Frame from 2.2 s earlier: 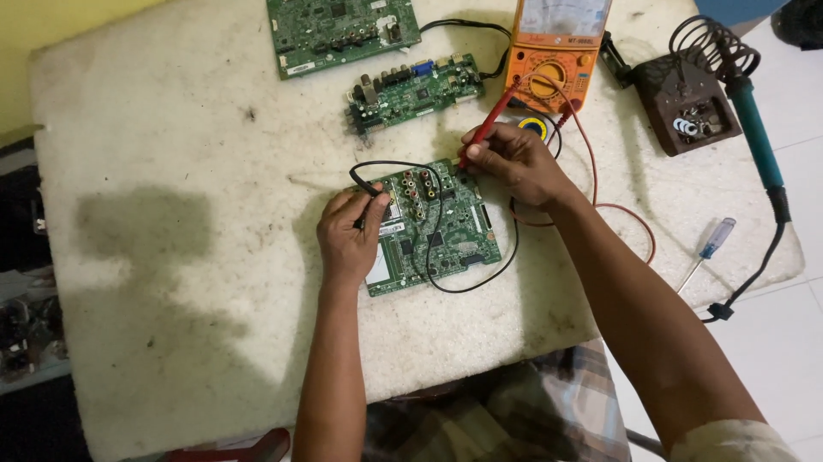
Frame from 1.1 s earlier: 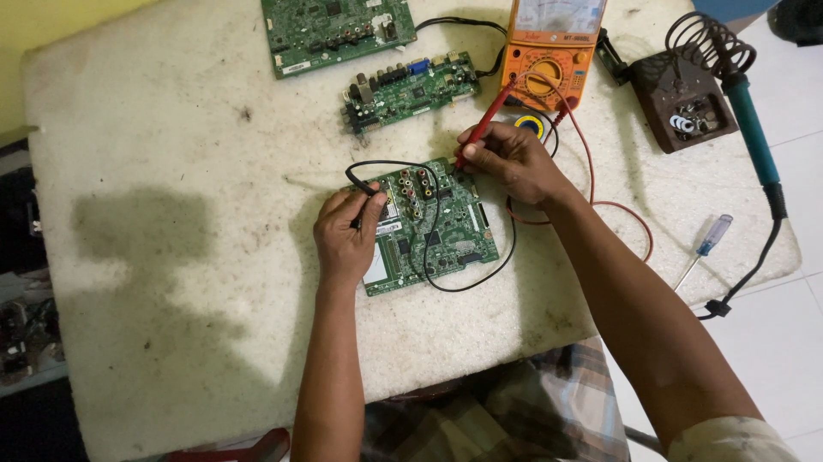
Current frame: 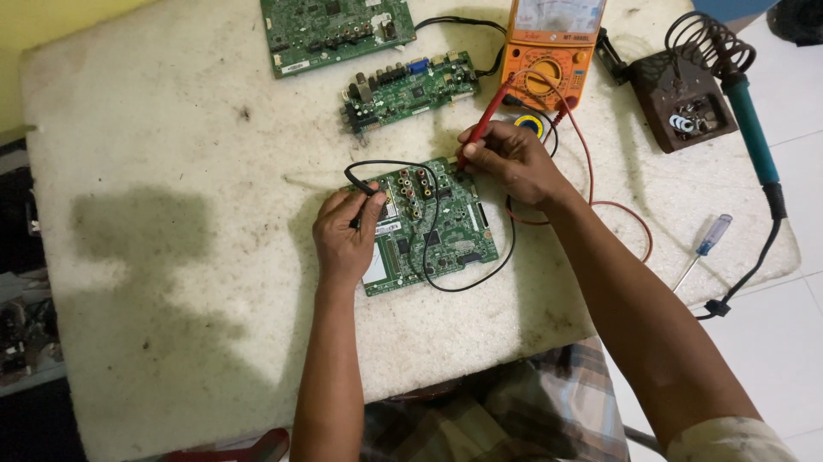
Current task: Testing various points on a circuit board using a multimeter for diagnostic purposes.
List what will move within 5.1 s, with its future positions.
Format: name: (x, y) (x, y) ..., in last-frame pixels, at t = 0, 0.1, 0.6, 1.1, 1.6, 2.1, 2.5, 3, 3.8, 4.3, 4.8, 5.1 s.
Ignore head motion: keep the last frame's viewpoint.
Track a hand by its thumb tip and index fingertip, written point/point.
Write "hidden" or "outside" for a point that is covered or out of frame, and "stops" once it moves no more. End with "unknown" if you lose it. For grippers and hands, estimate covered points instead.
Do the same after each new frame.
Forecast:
red multimeter probe: (484, 122) (484, 122) (484, 121) (486, 122) (538, 183) (522, 189) (520, 188) (517, 188) (519, 188) (533, 187) stops
right hand: (460, 148)/(458, 140) (460, 149)/(458, 140) (460, 149)/(456, 141) (460, 151)/(458, 142) (494, 193)/(502, 182) (491, 198)/(495, 188) (486, 197)/(489, 187) (483, 197)/(486, 185) (483, 197)/(487, 184) (498, 189)/(501, 179) stops

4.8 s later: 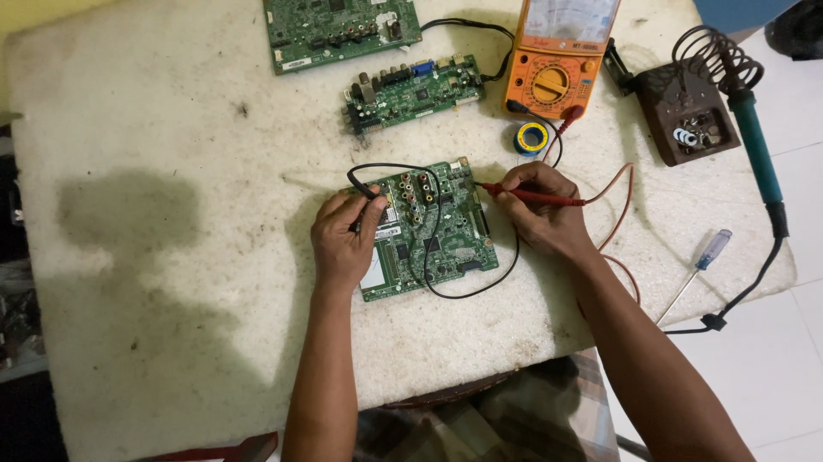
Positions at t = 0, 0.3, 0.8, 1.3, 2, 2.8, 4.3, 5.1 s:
red multimeter probe: (532, 196) (532, 195) (533, 194) (534, 194) (535, 193) (527, 136) stops
right hand: (497, 194)/(502, 186) (499, 192)/(504, 186) (498, 193)/(504, 187) (498, 192)/(505, 186) (496, 193)/(501, 186) (502, 146)/(517, 129) stops

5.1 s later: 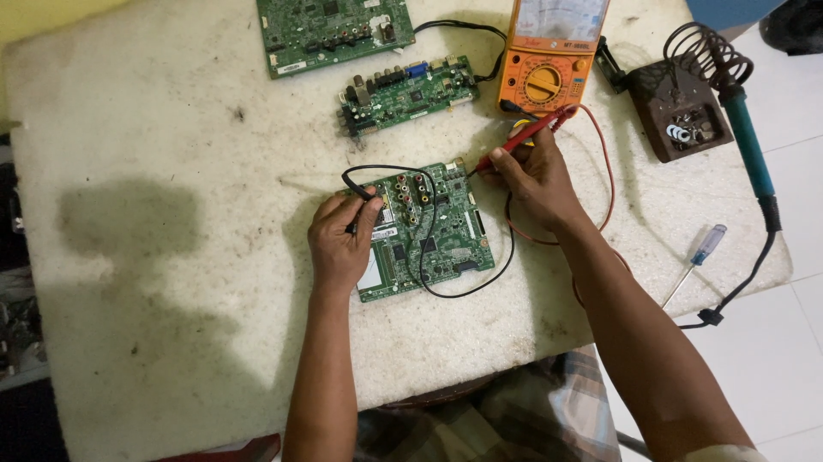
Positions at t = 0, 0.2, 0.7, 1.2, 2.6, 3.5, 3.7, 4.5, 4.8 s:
red multimeter probe: (518, 139) (518, 139) (520, 137) (519, 138) (519, 138) (519, 137) (519, 135) (492, 127) (493, 127)
right hand: (495, 147)/(509, 133) (496, 148)/(510, 133) (496, 147)/(510, 133) (495, 149)/(509, 134) (496, 150)/(510, 135) (493, 151)/(508, 136) (496, 144)/(505, 129) (478, 145)/(469, 139) (476, 146)/(468, 140)

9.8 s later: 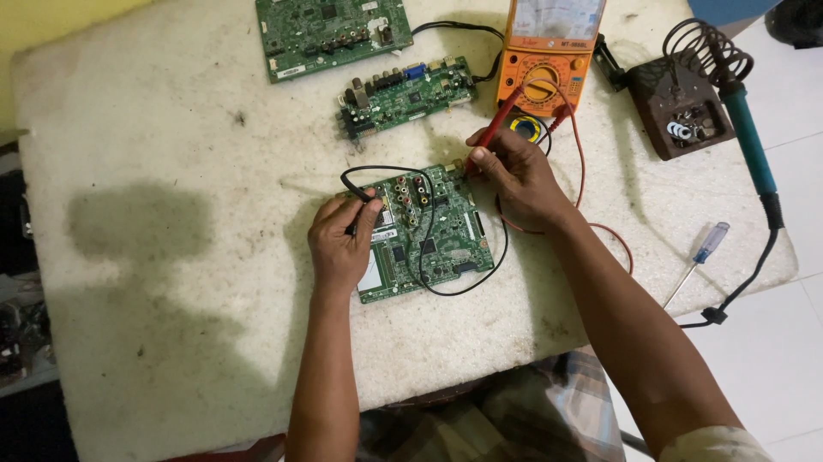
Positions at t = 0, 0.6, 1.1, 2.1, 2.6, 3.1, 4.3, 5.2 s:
red multimeter probe: (490, 131) (506, 137) (552, 207) (503, 228) stops
right hand: (475, 151)/(466, 144) (477, 158)/(483, 144) (555, 188)/(523, 183) (483, 217)/(481, 205) (480, 218)/(477, 206) (479, 219)/(476, 204) (477, 223)/(475, 208) (481, 216)/(480, 206)

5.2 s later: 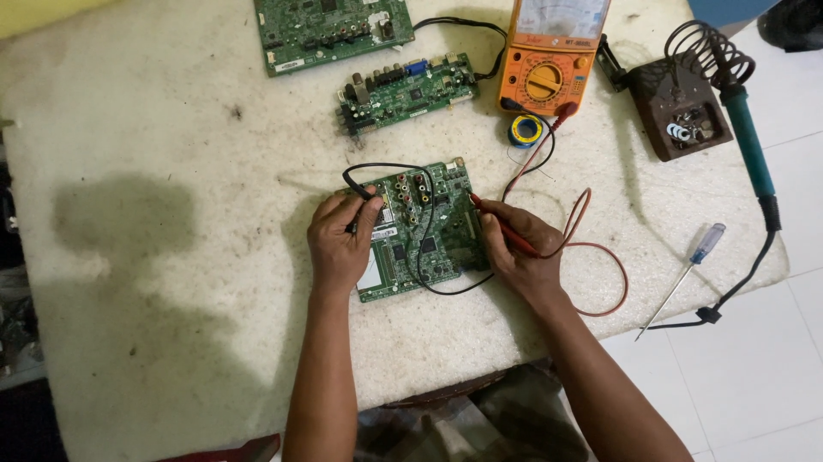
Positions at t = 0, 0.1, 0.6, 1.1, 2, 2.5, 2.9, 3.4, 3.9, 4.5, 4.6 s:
red multimeter probe: (505, 228) (506, 228) (506, 228) (506, 228) (505, 228) (505, 229) (551, 222) (576, 229) (572, 226) (480, 255) (480, 255)
right hand: (481, 215)/(480, 206) (481, 215)/(478, 204) (487, 214)/(484, 202) (484, 215)/(481, 206) (484, 215)/(483, 204) (482, 215)/(483, 205) (521, 204)/(532, 198) (553, 207)/(567, 206) (550, 208)/(562, 205) (467, 246)/(459, 228) (469, 247)/(459, 230)

